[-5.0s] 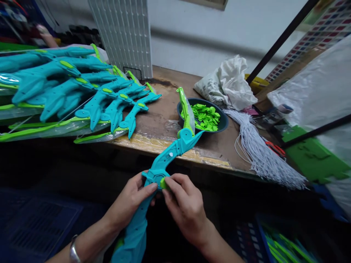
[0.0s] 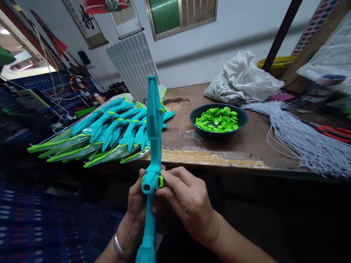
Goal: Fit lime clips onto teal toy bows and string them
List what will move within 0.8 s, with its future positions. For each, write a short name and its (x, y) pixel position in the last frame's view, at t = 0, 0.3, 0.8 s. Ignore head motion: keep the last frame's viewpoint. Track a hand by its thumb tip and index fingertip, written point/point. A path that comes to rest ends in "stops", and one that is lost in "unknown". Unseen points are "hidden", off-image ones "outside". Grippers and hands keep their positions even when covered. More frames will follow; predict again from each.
teal and lime toy bow: (151, 181) (158, 179) (174, 202)
lime plastic clip: (143, 180) (151, 179) (176, 208)
lime plastic clip: (161, 180) (168, 174) hidden
left hand: (145, 171)/(163, 169) (148, 167)/(158, 162) (174, 197)/(172, 188)
right hand: (157, 192)/(155, 174) (146, 200)/(163, 181) (178, 221)/(192, 221)

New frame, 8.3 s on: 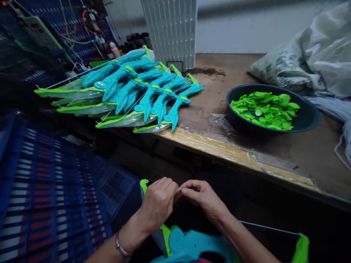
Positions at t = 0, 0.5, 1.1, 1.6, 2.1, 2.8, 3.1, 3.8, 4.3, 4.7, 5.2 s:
teal and lime toy bow: (206, 244) (199, 242) (161, 200) (168, 198) (169, 199) (154, 192) (160, 190) (202, 234) (186, 216) (198, 222) (189, 216)
white bow string: (244, 223) (230, 217) (158, 202) (150, 204) (151, 208) (151, 202) (159, 197) (184, 197) (178, 177) (186, 192) (179, 189)
left hand: (177, 187)/(176, 196) (146, 182)/(146, 181) (136, 172)/(160, 198) (145, 172)/(154, 200) (146, 174)/(158, 202) (143, 168)/(161, 194) (152, 169)/(170, 188) (173, 185)/(179, 192) (176, 178)/(177, 179) (176, 174)/(179, 178) (174, 168)/(173, 179)
right hand: (180, 190)/(180, 191) (182, 184)/(180, 191) (173, 200)/(163, 206) (163, 206)/(150, 204) (165, 212)/(151, 205) (164, 206)/(154, 196) (168, 212)/(161, 196) (203, 161)/(195, 161) (182, 180)/(179, 183) (180, 173)/(186, 176) (181, 179)/(178, 183)

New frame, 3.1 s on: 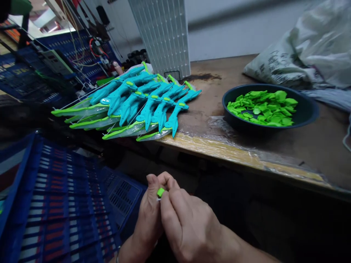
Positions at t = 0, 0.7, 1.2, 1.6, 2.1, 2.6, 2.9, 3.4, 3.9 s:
teal and lime toy bow: (162, 194) (203, 235) (189, 218) (200, 225) (192, 218) (195, 219) (193, 218) (188, 214) (188, 214)
white bow string: (159, 199) (182, 197) (177, 180) (186, 194) (179, 192) (184, 194) (182, 195) (181, 193) (178, 182)
left hand: (152, 174)/(171, 191) (172, 187)/(178, 194) (176, 181)/(177, 183) (176, 178)/(179, 181) (174, 172)/(174, 182) (176, 176)/(177, 184) (178, 177)/(175, 184) (176, 178)/(175, 186) (173, 177)/(174, 184)
right hand: (167, 212)/(161, 199) (198, 163)/(189, 163) (180, 182)/(178, 185) (178, 175)/(185, 179) (180, 181)/(177, 186) (182, 173)/(182, 179) (182, 174)/(180, 181) (185, 174)/(182, 184) (179, 180)/(176, 183)

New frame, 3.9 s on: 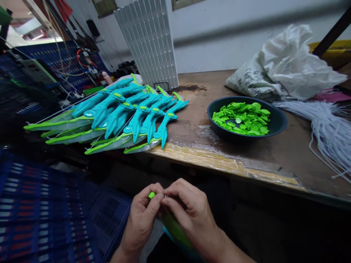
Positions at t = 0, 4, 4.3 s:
right hand: (166, 197)/(162, 201) (223, 120)/(226, 117) (215, 121)/(218, 118)

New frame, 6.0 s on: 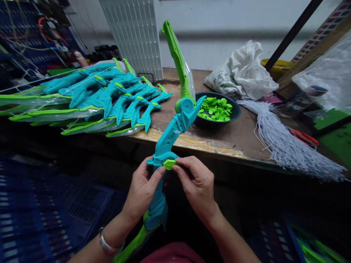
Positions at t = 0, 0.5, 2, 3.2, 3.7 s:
teal and lime toy bow: (163, 161) (164, 164) (164, 170) (173, 168) (170, 161)
lime plastic clip: (169, 164) (171, 167) (169, 174) (177, 171) (169, 165)
left hand: (165, 166)/(164, 161) (169, 168)/(165, 164) (168, 173)/(164, 171) (177, 170)/(172, 172) unknown
right hand: (176, 167)/(174, 165) (176, 168)/(175, 163) (169, 177)/(173, 162) (176, 175)/(172, 163) (182, 175)/(186, 173)

